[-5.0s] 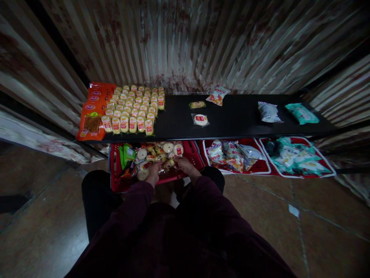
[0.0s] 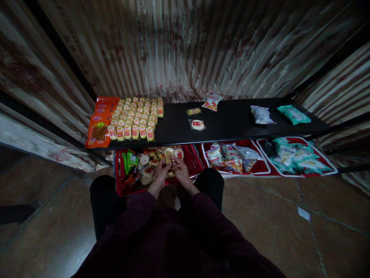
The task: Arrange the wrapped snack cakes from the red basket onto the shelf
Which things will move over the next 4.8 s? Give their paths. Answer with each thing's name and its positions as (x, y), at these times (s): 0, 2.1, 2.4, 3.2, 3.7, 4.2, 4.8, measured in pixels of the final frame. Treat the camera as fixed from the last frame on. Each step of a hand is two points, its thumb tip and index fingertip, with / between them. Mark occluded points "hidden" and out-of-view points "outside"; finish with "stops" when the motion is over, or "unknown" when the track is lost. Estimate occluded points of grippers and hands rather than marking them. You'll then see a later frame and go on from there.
yellow wrapped snack cake with red label: (168, 158) (172, 154) (171, 152) (169, 144) (169, 134) (167, 125) (166, 122)
left hand: (171, 164)/(168, 161) (172, 166)/(172, 156) (171, 162)/(169, 154) (167, 154)/(168, 148) (165, 143)/(167, 138) (165, 137)/(166, 130) (164, 132)/(165, 125)

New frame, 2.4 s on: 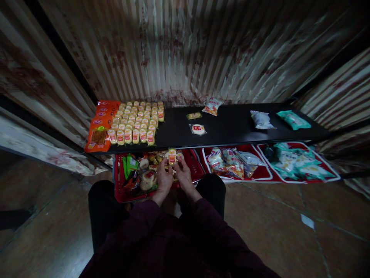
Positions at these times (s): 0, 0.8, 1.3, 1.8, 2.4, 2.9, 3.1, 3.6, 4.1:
yellow wrapped snack cake with red label: (172, 157) (170, 149) (169, 139) (168, 131) (167, 128) (166, 123) (165, 122) (164, 120) (163, 120)
left hand: (171, 168)/(169, 159) (167, 159)/(168, 152) (165, 148)/(167, 142) (165, 142)/(166, 134) (164, 137)/(166, 129) (166, 131)/(166, 126) (165, 128)/(165, 123) (165, 125)/(166, 122) (165, 125)/(166, 122)
right hand: (175, 162)/(175, 156) (172, 156)/(172, 150) (172, 144)/(172, 140) (171, 136)/(170, 133) (169, 131)/(168, 129) (168, 128)/(169, 124) (167, 127)/(168, 123) stops

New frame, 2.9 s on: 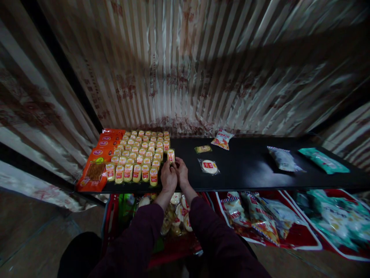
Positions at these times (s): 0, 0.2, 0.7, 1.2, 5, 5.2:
right hand: (173, 163)/(174, 158) (172, 162)/(173, 157) (171, 159)/(171, 155) (171, 159)/(170, 155) (173, 217)/(169, 212) (169, 215)/(168, 210)

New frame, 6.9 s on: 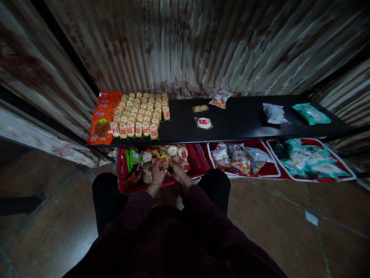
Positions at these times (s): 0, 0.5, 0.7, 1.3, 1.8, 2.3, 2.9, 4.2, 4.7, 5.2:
yellow wrapped snack cake with red label: (164, 162) (165, 166) (166, 165) (165, 162) (167, 162) (166, 160) (166, 160) (165, 154) stops
right hand: (168, 161)/(169, 160) (167, 160)/(167, 161) (169, 158)/(167, 160) (170, 157)/(169, 157) (172, 153)/(168, 154) (168, 160)/(168, 159) (169, 162)/(170, 160) (172, 160)/(171, 155) stops

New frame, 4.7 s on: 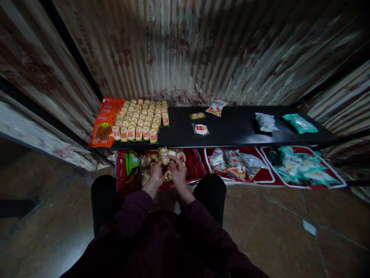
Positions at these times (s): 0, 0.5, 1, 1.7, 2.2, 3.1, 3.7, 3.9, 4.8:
yellow wrapped snack cake with red label: (165, 156) (166, 155) (168, 153) (171, 150) (171, 150) (170, 131) (169, 125) stops
left hand: (165, 160)/(165, 159) (167, 159)/(169, 159) (167, 157)/(169, 157) (170, 158)/(170, 156) (168, 160)/(171, 153) (167, 143)/(168, 133) (167, 137)/(168, 126) (167, 136)/(168, 125) (168, 128)/(167, 124)
right hand: (172, 162)/(169, 157) (173, 162)/(170, 156) (175, 160)/(171, 156) (174, 158)/(173, 154) (174, 155)/(173, 151) (172, 136)/(171, 133) (171, 130)/(170, 128) (171, 129)/(170, 128) (170, 128)/(171, 123)

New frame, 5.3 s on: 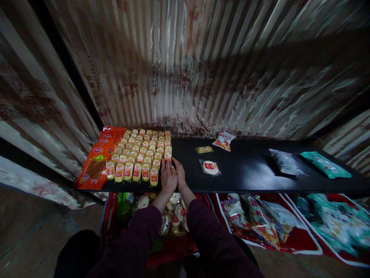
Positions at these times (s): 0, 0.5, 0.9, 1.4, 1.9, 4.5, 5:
left hand: (171, 166)/(169, 159) (171, 167)/(169, 158) (170, 166)/(169, 159) (171, 168)/(170, 161) (170, 178)/(172, 170) (162, 228)/(161, 222) (163, 226)/(160, 219)
right hand: (172, 166)/(170, 159) (173, 167)/(172, 158) (172, 166)/(171, 158) (172, 166)/(173, 160) (171, 175)/(171, 168) unknown

